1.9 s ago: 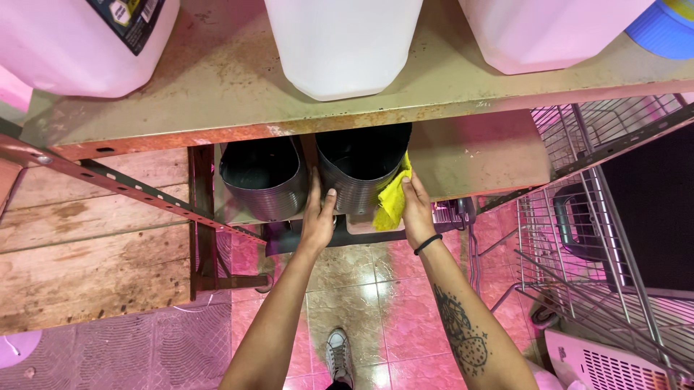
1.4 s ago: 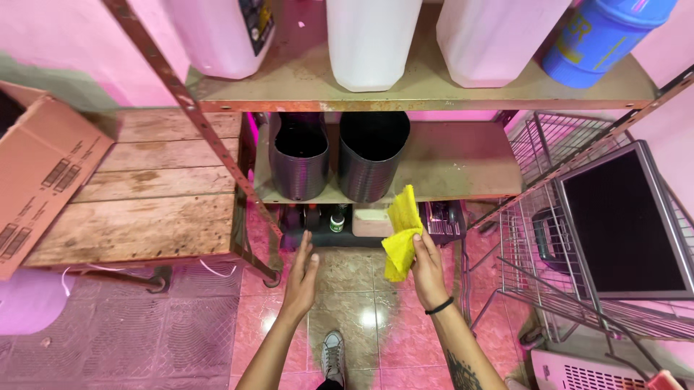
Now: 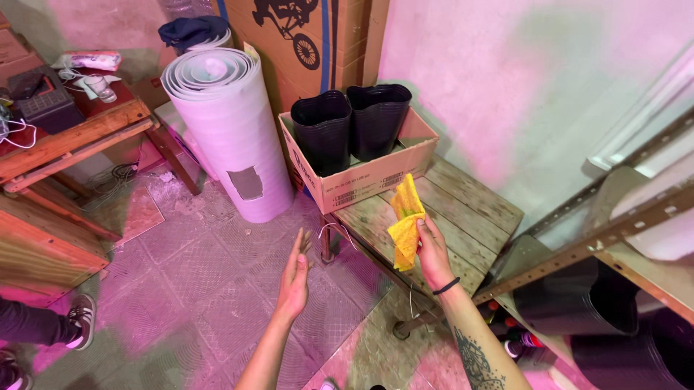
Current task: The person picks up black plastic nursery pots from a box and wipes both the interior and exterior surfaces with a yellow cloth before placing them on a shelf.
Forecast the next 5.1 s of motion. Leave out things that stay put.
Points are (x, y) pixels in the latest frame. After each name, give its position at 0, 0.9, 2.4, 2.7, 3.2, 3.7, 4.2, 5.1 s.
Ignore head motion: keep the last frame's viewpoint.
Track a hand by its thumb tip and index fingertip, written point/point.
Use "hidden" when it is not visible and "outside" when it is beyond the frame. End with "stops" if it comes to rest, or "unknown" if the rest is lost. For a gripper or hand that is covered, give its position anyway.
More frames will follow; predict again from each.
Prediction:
yellow cloth: (406, 222) (357, 135) (406, 154) (445, 196) (458, 263) (454, 258) (446, 266) (459, 245)
black plastic nursery pot: (322, 131) (323, 106) (370, 88) (412, 168) (446, 238) (454, 219) (438, 226) (445, 205)
left hand: (300, 253)/(301, 228) (303, 120)/(292, 130) (363, 176)/(334, 134) (398, 232)/(371, 191) (431, 258)/(412, 235) (454, 283)/(444, 251) (433, 303)/(426, 258) (417, 273)/(407, 242)
right hand: (419, 221)/(418, 209) (360, 120)/(360, 120) (422, 133)/(416, 115) (452, 200)/(452, 178) (448, 281)/(450, 260) (439, 280)/(433, 262) (434, 294)/(425, 275) (454, 263)/(456, 242)

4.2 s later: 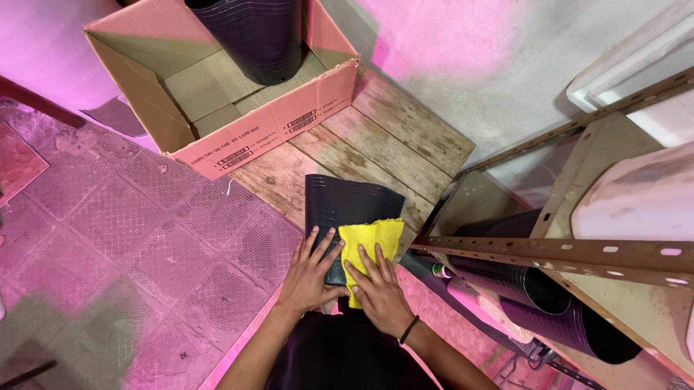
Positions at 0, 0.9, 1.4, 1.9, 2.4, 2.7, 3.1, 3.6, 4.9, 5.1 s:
yellow cloth: (369, 249) (377, 243) (383, 244) (378, 225) (362, 226) (362, 216) (354, 238) (390, 236) (347, 235) (360, 213)
black plastic nursery pot: (349, 222) (348, 217) (365, 213) (349, 213) (335, 213) (326, 216) (318, 214) (366, 210) (330, 202) (317, 208)
left hand: (352, 297)/(344, 243) (321, 288)/(315, 234) (375, 294)/(377, 251) (360, 285)/(353, 240) (329, 272)/(321, 236) (313, 270)/(306, 237) (295, 270)/(285, 238) (331, 262)/(330, 232) (319, 260)/(310, 224) (306, 259)/(296, 227)
right hand: (353, 288)/(343, 264) (368, 271)/(374, 237) (368, 285)/(363, 255) (366, 251)/(362, 224) (346, 252)/(340, 227) (347, 236)/(346, 213) (346, 250)/(351, 224) (377, 260)/(379, 232) (333, 270)/(323, 243) (348, 223)/(350, 200)

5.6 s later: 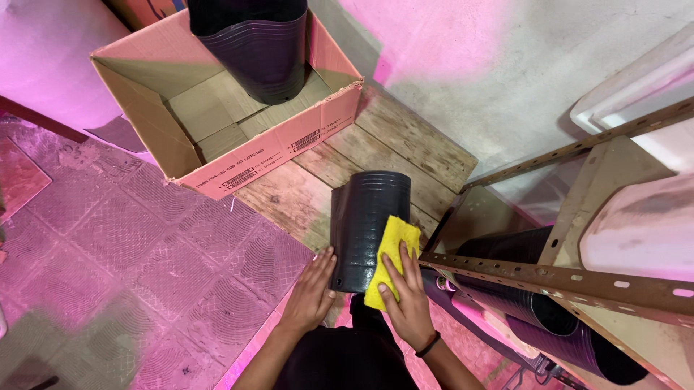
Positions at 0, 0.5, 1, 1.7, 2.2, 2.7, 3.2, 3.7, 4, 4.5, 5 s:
yellow cloth: (393, 255) (371, 246) (357, 241) (355, 231) (356, 275) (416, 380) outside outside outside outside outside
black plastic nursery pot: (368, 229) (355, 216) (330, 222) (309, 230) (305, 261) (415, 363) outside outside outside (638, 388) outside
left hand: (336, 291)/(336, 256) (362, 293)/(354, 242) (324, 281)/(317, 240) (292, 282)/(285, 247) (269, 282)/(262, 255) (353, 368)/(357, 336) outside outside (581, 385)/(588, 361) (586, 347)/(584, 323) outside/(558, 386)
right hand: (382, 285)/(384, 254) (354, 292)/(346, 265) (344, 267)/(337, 244) (356, 222)/(369, 209) (358, 258)/(361, 239) (436, 360)/(438, 331) outside outside outside outside/(642, 384) outside

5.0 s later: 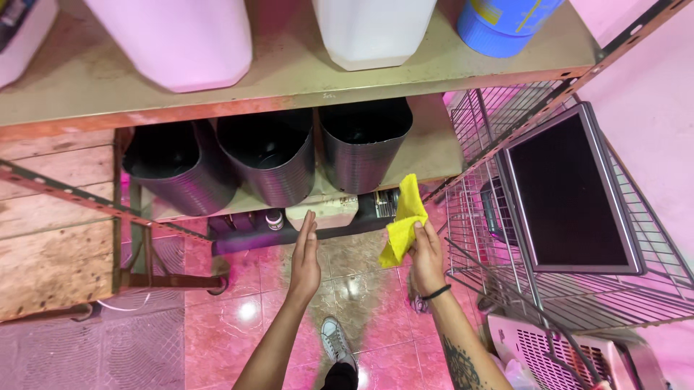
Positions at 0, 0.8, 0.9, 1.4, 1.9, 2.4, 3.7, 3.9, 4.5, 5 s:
yellow cloth: (403, 222) (252, 350) (201, 363) outside outside outside outside outside outside (24, 252)
left hand: (310, 234)/(308, 210) outside outside outside outside outside outside outside outside outside
right hand: (417, 223)/(419, 212) (273, 356)/(262, 331) (221, 365)/(208, 345) outside outside outside outside outside outside (17, 294)/(7, 264)

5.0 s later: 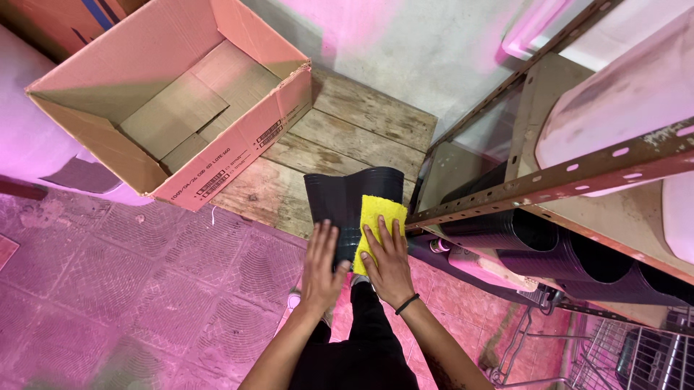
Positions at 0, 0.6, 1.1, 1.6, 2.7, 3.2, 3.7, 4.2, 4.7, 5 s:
yellow cloth: (380, 227) (379, 199) (368, 211) (388, 227) (357, 221) (366, 222) (385, 219) (359, 218) (360, 206) (371, 209)
black plastic nursery pot: (349, 214) (345, 217) (336, 219) (358, 201) (333, 202) (320, 209) (353, 197) (343, 195) (328, 205) (334, 200)
left hand: (348, 260)/(337, 226) (364, 275)/(347, 228) (348, 276)/(333, 235) (349, 269)/(339, 224) (350, 274)/(333, 224) (320, 262)/(301, 223) (333, 255)/(321, 218) (352, 260)/(340, 217) (327, 254)/(312, 220) (328, 259)/(318, 220)
right hand: (363, 254)/(363, 227) (363, 220)/(362, 198) (351, 237)/(347, 212) (383, 251)/(388, 220) (345, 257)/(335, 232) (356, 238)/(361, 214) (370, 253)/(369, 225) (349, 258)/(337, 238) (348, 231)/(339, 210) (367, 225)/(373, 200)

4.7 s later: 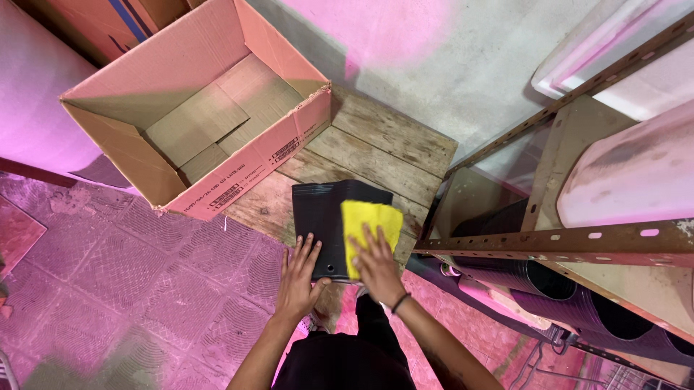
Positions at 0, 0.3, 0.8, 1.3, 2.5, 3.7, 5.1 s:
yellow cloth: (370, 232) (380, 237) (391, 241) (383, 215) (384, 242) (364, 214) (374, 217)
black plastic nursery pot: (337, 227) (343, 225) (363, 222) (354, 220) (352, 219) (316, 228) (345, 216)
left hand: (332, 279)/(320, 241) (331, 286)/(325, 244) (348, 285)/(340, 248) (366, 291)/(355, 237) (336, 285)/(322, 240) (309, 277)/(298, 240) (359, 280)/(343, 232)
right hand: (355, 256)/(348, 233) (374, 253)/(383, 226) (368, 275)/(372, 244) (366, 242)/(366, 215) (371, 275)/(378, 239) (351, 226)/(355, 205) (362, 242)/(365, 214)

